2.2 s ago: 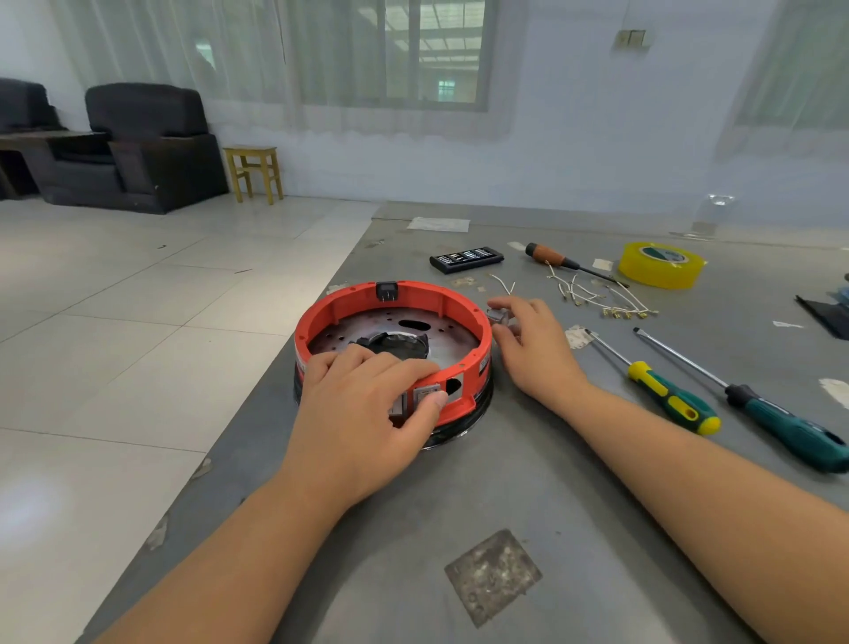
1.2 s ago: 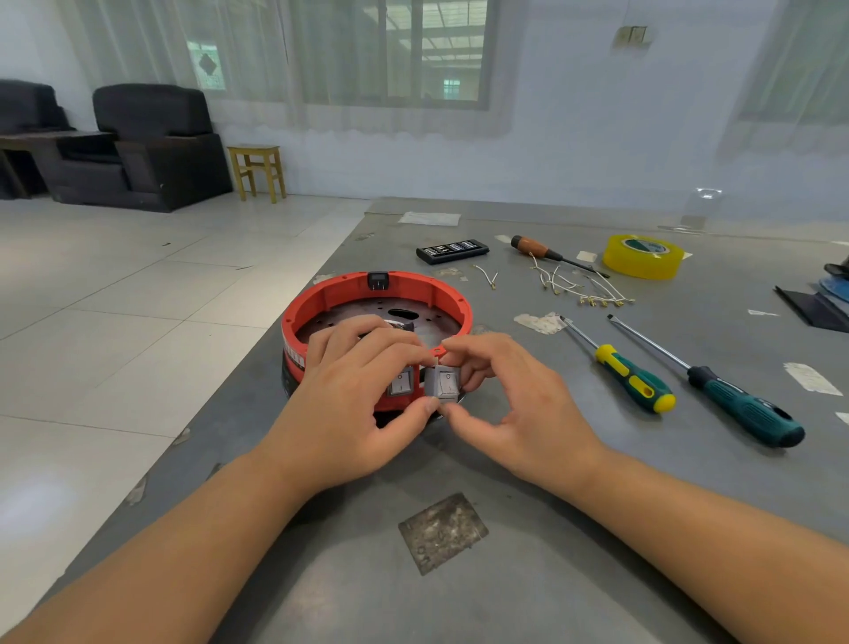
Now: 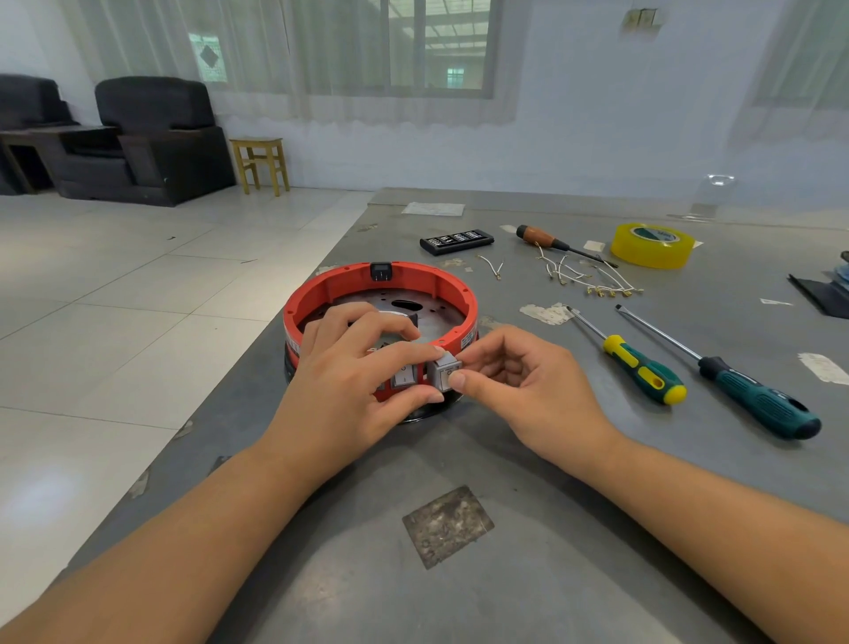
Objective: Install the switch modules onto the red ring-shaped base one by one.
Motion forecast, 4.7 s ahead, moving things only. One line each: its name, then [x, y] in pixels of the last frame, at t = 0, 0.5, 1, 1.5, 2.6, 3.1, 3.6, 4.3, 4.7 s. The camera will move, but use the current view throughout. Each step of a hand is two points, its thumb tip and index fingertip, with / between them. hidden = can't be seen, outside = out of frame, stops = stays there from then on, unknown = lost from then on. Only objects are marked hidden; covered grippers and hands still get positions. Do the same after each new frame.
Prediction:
red ring-shaped base: [381, 332] [380, 334] [381, 334] [382, 335] [397, 335] [403, 338] [417, 342] [395, 338] [400, 349]
gray switch module: [444, 372] [441, 370] [439, 365] [437, 362] [432, 375] [453, 367] [502, 365] [477, 300] [481, 313]
left hand: [435, 385]/[432, 348] [427, 374]/[430, 352] [440, 375]/[426, 327] [430, 368]/[413, 336] [425, 361]/[427, 329] [373, 358]/[370, 337] [421, 344]/[424, 336] [311, 305]/[316, 317] [310, 303]/[329, 335]
right hand: [450, 379]/[460, 362] [447, 380]/[456, 368] [447, 373]/[455, 360] [445, 364]/[450, 326] [440, 363]/[441, 346] [450, 372]/[461, 341] [441, 431]/[469, 337] [474, 396]/[493, 289] [477, 367]/[494, 303]

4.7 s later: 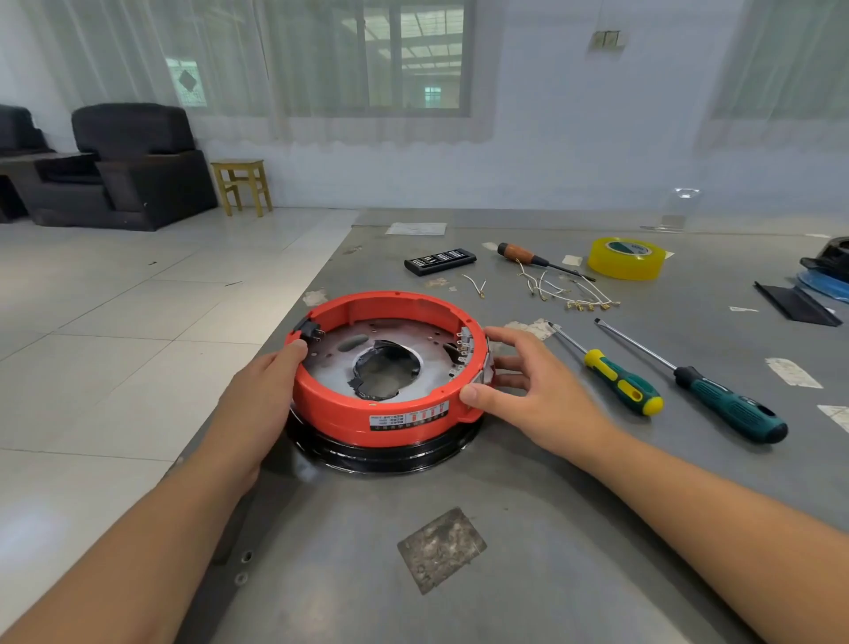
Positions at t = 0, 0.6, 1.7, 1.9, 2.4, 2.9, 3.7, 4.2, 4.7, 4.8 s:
red ring-shaped base: [389, 376] [385, 379] [383, 380] [383, 380] [383, 380] [388, 364] [449, 317] [447, 313] [432, 284] [437, 277]
gray switch module: [466, 337] hidden hidden hidden hidden [455, 318] [490, 249] [479, 236] [429, 202] [430, 192]
left hand: [300, 334]/[319, 363] [473, 343]/[477, 338] [473, 346]/[479, 328] [472, 346]/[477, 327] [472, 345]/[483, 328] [319, 330]/[331, 333] [378, 324]/[364, 313] [376, 338]/[386, 349] [410, 348]/[378, 336] [407, 337]/[387, 337]
right hand: [464, 391]/[478, 327] [484, 372]/[485, 350] [477, 379]/[489, 358] [478, 378]/[488, 358] [463, 383]/[475, 340] [464, 379]/[483, 318] [520, 324]/[543, 281] [527, 313]/[556, 281] [484, 337]/[501, 304] [495, 337]/[506, 298]

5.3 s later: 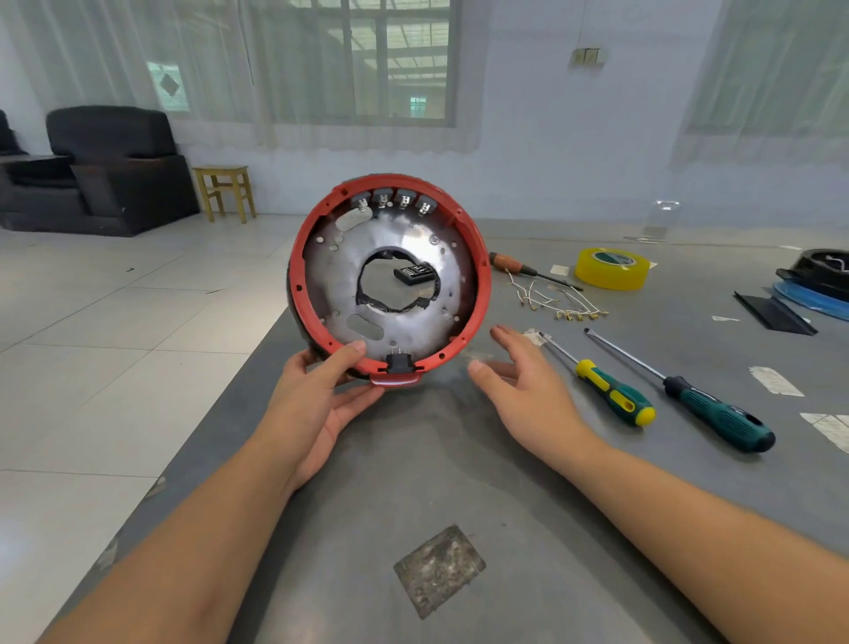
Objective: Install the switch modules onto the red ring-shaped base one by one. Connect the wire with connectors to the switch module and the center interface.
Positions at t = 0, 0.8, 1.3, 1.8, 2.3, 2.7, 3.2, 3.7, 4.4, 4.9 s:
red ring-shaped base: [390, 280] [344, 268] [347, 267] [357, 268] [376, 270] [352, 272] [350, 272] [358, 274] [411, 280] [427, 280]
gray switch module: [361, 202] [312, 204] [318, 202] [336, 198] [368, 198] [319, 203] [317, 202] [332, 202] [404, 206] [428, 209]
short white wire: hidden [470, 295] [469, 308] [468, 322] [466, 338] [473, 336] [492, 304] [461, 292] [424, 297] [418, 313]
white wire with ring terminal: hidden [458, 290] [455, 295] [459, 327] [460, 342] [461, 339] [461, 339] hidden hidden hidden
left hand: [363, 346]/[351, 344] [344, 329]/[324, 328] [345, 331]/[319, 327] [351, 336]/[320, 326] [362, 337]/[327, 322] [346, 331]/[331, 330] [344, 333]/[335, 330] [344, 343]/[341, 327] [387, 359]/[370, 320] [395, 361]/[358, 316]
right hand: [469, 364]/[486, 329] [471, 307]/[470, 303] [478, 305]/[470, 304] [485, 340]/[477, 337] [483, 343]/[482, 335] [487, 332]/[483, 328] [503, 319]/[504, 305] [453, 307]/[455, 288] [418, 327]/[420, 311] [416, 333]/[420, 318]

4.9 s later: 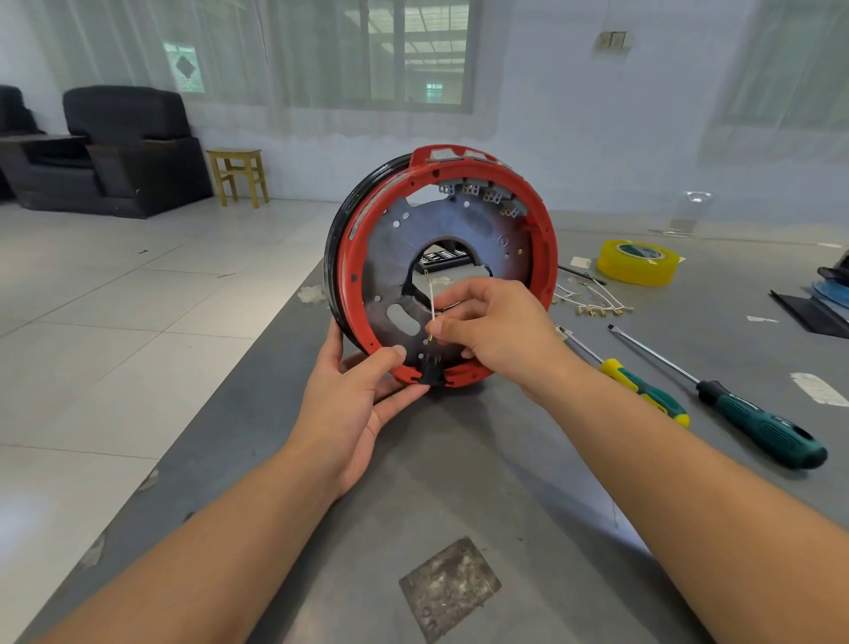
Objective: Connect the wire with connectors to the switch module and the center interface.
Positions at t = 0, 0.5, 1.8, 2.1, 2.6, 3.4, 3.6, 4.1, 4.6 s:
red ring-shaped base: [443, 267] [445, 267] [437, 265] [437, 265] [424, 263] [411, 272] [404, 269] [392, 264] [388, 261]
gray switch module: [447, 189] [448, 186] [439, 183] [439, 184] [416, 180] [381, 188] [373, 184] stops
short white wire: [432, 303] [433, 308] [423, 317] [423, 319] [414, 318] [396, 321] [390, 322] [382, 325] [379, 318]
left hand: [407, 353]/[367, 303] [407, 350]/[372, 302] [407, 347]/[372, 306] [406, 348]/[369, 310] [396, 343]/[366, 312] [394, 349]/[373, 331] [390, 352]/[374, 328] [377, 354]/[352, 327] [373, 342]/[332, 319]
right hand: [430, 324]/[435, 308] [432, 329]/[438, 314] [429, 343]/[432, 328] [427, 347]/[431, 334] [428, 336]/[435, 323] [429, 357]/[447, 356] [425, 359]/[439, 363] [442, 363]/[432, 341] [529, 321]/[519, 306]

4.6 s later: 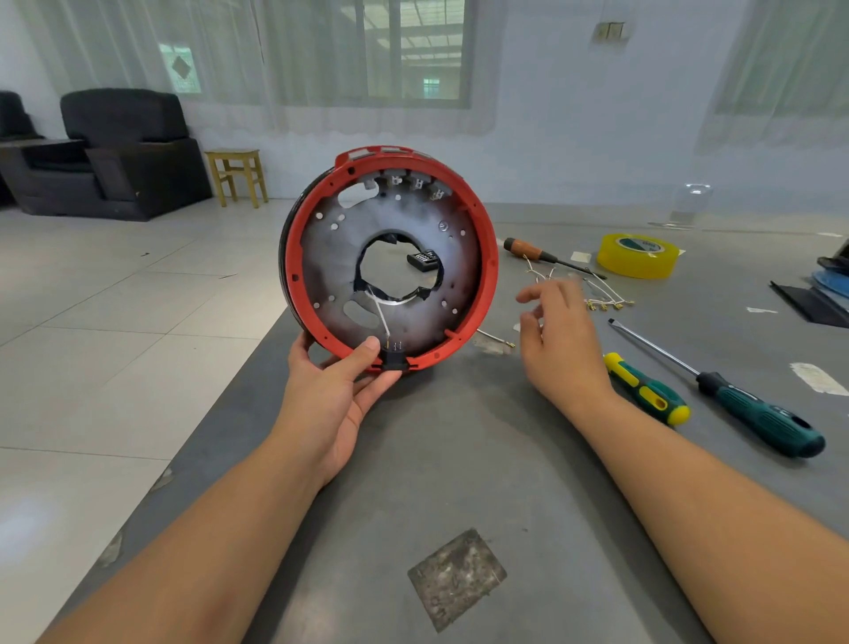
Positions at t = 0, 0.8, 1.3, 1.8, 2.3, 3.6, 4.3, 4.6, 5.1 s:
red ring-shaped base: [390, 260] [377, 261] [363, 261] [404, 264] [416, 265] [419, 265] [416, 264] [411, 265] [415, 272]
gray switch module: [371, 181] [345, 182] [331, 181] [393, 181] [404, 181] [409, 182] [403, 182] [396, 183] [392, 187]
short white wire: [382, 317] [373, 315] [364, 314] [398, 319] [406, 321] [408, 323] [404, 322] stops
white wire with ring terminal: [495, 337] [492, 322] [507, 278] [465, 266] [443, 288] [423, 296] [417, 297] stops
left hand: [377, 341]/[336, 319] [369, 339]/[337, 321] [363, 337]/[326, 321] [390, 345]/[338, 319] [398, 346]/[349, 320] [401, 348]/[352, 320] [395, 346]/[345, 323] [393, 345]/[345, 323] [391, 339]/[358, 326]
right hand: [530, 317]/[520, 302] [522, 329]/[520, 333] [498, 311]/[489, 309] [443, 304]/[444, 305] [434, 327]/[433, 332] [421, 332]/[418, 340] [417, 337]/[415, 352] [414, 338]/[413, 355] [463, 324]/[472, 311]

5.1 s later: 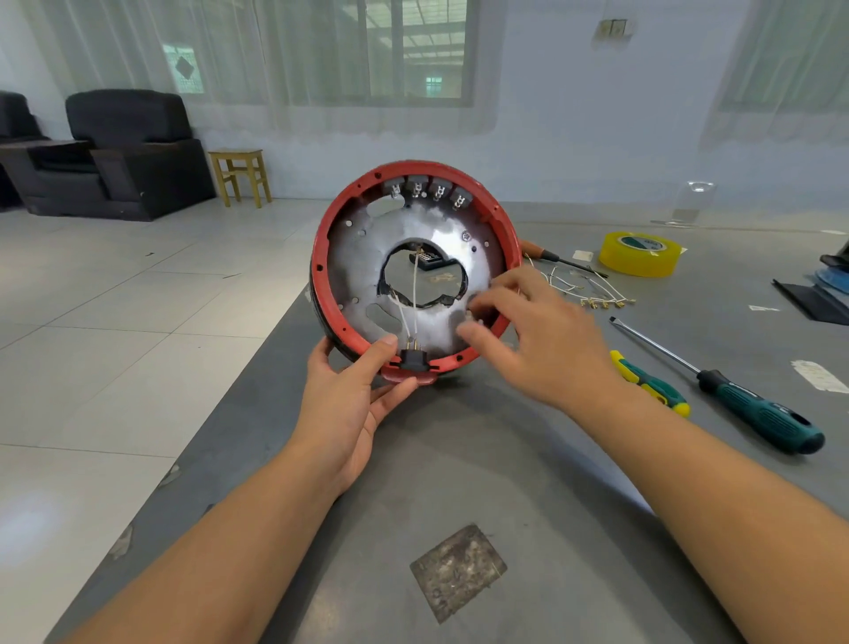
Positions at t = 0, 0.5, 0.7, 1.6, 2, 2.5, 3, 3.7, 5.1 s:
red ring-shaped base: [417, 271] [434, 317] [433, 348] [422, 344] stops
gray switch module: [394, 187] [435, 242] [443, 287] [444, 286] [444, 279] stops
short white wire: [402, 319] [404, 327] [400, 337] hidden hidden hidden hidden hidden hidden
white wire with ring terminal: [415, 295] [420, 303] [420, 321] [414, 316] [399, 320] stops
left hand: [393, 338]/[361, 324] [374, 315]/[356, 384] [358, 321]/[341, 391] [469, 386]/[471, 361] [596, 347]/[599, 326] [573, 346]/[565, 331] [585, 311]/[581, 293] [585, 308]/[574, 254] [549, 297]/[561, 292]
right hand: [464, 322]/[473, 310] [459, 379]/[477, 354] [443, 385]/[464, 357] [525, 340]/[507, 319] [629, 304]/[622, 301] [629, 307]/[620, 300] [636, 299]/[631, 298] [625, 304]/[615, 305] [628, 269]/[622, 258]

